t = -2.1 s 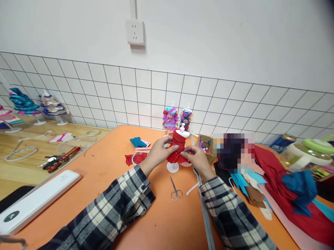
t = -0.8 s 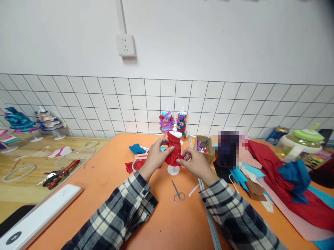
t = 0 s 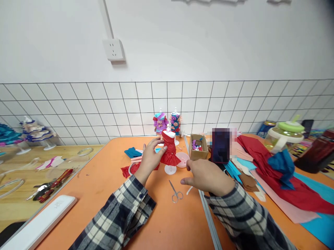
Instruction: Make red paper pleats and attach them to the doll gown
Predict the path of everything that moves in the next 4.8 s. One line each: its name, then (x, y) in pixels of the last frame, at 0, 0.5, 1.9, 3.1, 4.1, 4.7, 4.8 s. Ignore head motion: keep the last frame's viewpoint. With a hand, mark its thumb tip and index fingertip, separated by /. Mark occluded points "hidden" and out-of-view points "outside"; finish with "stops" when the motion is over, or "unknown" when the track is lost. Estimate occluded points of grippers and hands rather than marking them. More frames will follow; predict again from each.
long white tape strip: (189, 190) (189, 190) (189, 187) (171, 191) (174, 177) (197, 175) (197, 176)
left hand: (165, 146)/(165, 142) (132, 170)/(133, 169) (150, 184)/(154, 182) (171, 188)/(175, 194) (175, 195)/(176, 173) (176, 196)/(170, 169) (177, 198)/(173, 171)
right hand: (182, 182)/(188, 171) (168, 198)/(172, 190) (198, 173)/(198, 175) (178, 186)/(176, 186) (181, 179)/(192, 161) (195, 173)/(205, 157) (198, 175)/(204, 158)

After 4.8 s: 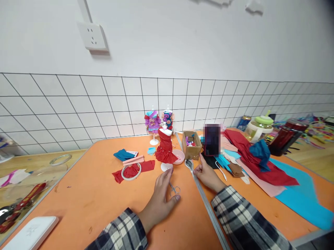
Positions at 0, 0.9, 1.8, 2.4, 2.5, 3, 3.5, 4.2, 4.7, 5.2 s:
long white tape strip: (195, 171) (203, 180) stops
short white tape strip: hidden (208, 155) (184, 170) (163, 183) (164, 184) (167, 187) (168, 191) (163, 188) (164, 191) (161, 187)
left hand: (178, 195)/(172, 169) (173, 200)/(177, 194) (162, 191)/(166, 196) (160, 187)/(166, 194) (161, 188)/(165, 195) (162, 190)/(168, 192) (168, 196)/(172, 196) (164, 194)/(168, 195) (165, 195)/(168, 198) (161, 193)/(164, 196)
right hand: (195, 170)/(198, 153) (206, 162)/(209, 152) (174, 190)/(161, 191) (171, 186)/(168, 175) (172, 182)/(170, 177) (171, 185)/(171, 186) (171, 186)/(171, 189) (168, 191)/(165, 192) (168, 191)/(166, 194) (168, 193)/(161, 191)

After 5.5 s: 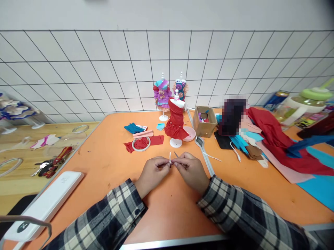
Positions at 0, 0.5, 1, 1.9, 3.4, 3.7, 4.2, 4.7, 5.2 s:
short white tape strip: (170, 159) (169, 160) (169, 161) (172, 165) (167, 159) hidden hidden hidden (169, 170)
left hand: (168, 165)/(173, 168) (170, 165)/(175, 166) (168, 168)/(173, 171) (170, 172)/(174, 174) (167, 163)/(168, 164) (168, 166)/(169, 167) (164, 162)/(161, 168) (163, 166)/(163, 171) (167, 168)/(166, 174)
right hand: (176, 164)/(170, 163) (176, 164)/(170, 162) (175, 166)/(171, 164) (175, 168)/(175, 169) (194, 144)/(194, 144) (211, 115)/(209, 113) (210, 121)/(206, 121) (181, 160)/(174, 149) (169, 170)/(171, 169)

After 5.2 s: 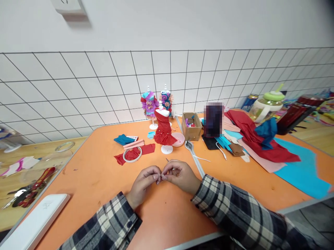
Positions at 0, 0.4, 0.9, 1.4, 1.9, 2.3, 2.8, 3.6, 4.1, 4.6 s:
short white tape strip: (161, 177) (163, 175) (161, 168) (164, 170) (164, 171) (164, 171) hidden hidden hidden hidden
left hand: (159, 176)/(158, 181) (162, 177)/(160, 183) (158, 171)/(158, 176) (163, 171)/(161, 180) (166, 175)/(167, 174) (165, 172)/(166, 176) (181, 187)/(178, 182) (205, 189)/(197, 175) (203, 193)/(195, 179) (204, 193)/(195, 177)
right hand: (161, 177)/(163, 176) (171, 174)/(168, 173) (174, 170)/(165, 157) (169, 169)/(166, 170) (167, 171)/(166, 172) (168, 171)/(164, 171) (200, 159)/(199, 160) (203, 163)/(200, 164) stops

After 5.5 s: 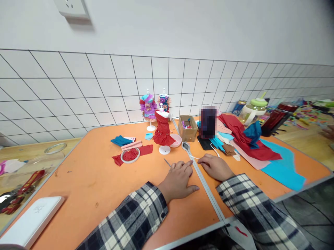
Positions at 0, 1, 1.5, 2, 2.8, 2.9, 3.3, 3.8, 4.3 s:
small red paper rectangle: (146, 150) (146, 150) (146, 150) (146, 150) (145, 173) (146, 175) (148, 179) (153, 180) (154, 170)
left hand: (199, 191)/(192, 178) (200, 191)/(193, 174) (197, 192)/(190, 177) (131, 166)/(131, 160) (139, 168)/(142, 167) (141, 167)/(144, 167) (145, 174)/(146, 175) (144, 169)/(144, 171) (159, 183)/(160, 183)
right hand: (203, 162)/(198, 163) (205, 164)/(199, 163) (206, 162)/(201, 160) (157, 181)/(151, 173) (148, 171)/(146, 167) (149, 170)/(149, 170) (151, 172)/(151, 173) (160, 189)/(156, 184) (161, 183)/(162, 183)

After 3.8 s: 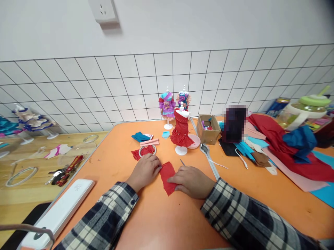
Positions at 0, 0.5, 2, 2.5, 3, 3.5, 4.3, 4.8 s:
small red paper rectangle: (169, 178) (169, 168) (172, 169) (173, 171) (174, 172) (174, 174) (176, 176) (177, 177)
left hand: (160, 166)/(160, 168) (174, 183)/(175, 183) (174, 179)/(174, 182) (174, 178)/(173, 182) (173, 177)/(173, 180) (172, 178)/(172, 181) (173, 178)/(175, 178) (173, 178)/(175, 181)
right hand: (176, 190)/(171, 184) (177, 183)/(177, 183) (177, 178)/(179, 180) (177, 178)/(179, 178) (177, 177)/(179, 178) (179, 176)/(179, 178) (179, 176)/(179, 177) (182, 175)/(182, 178)

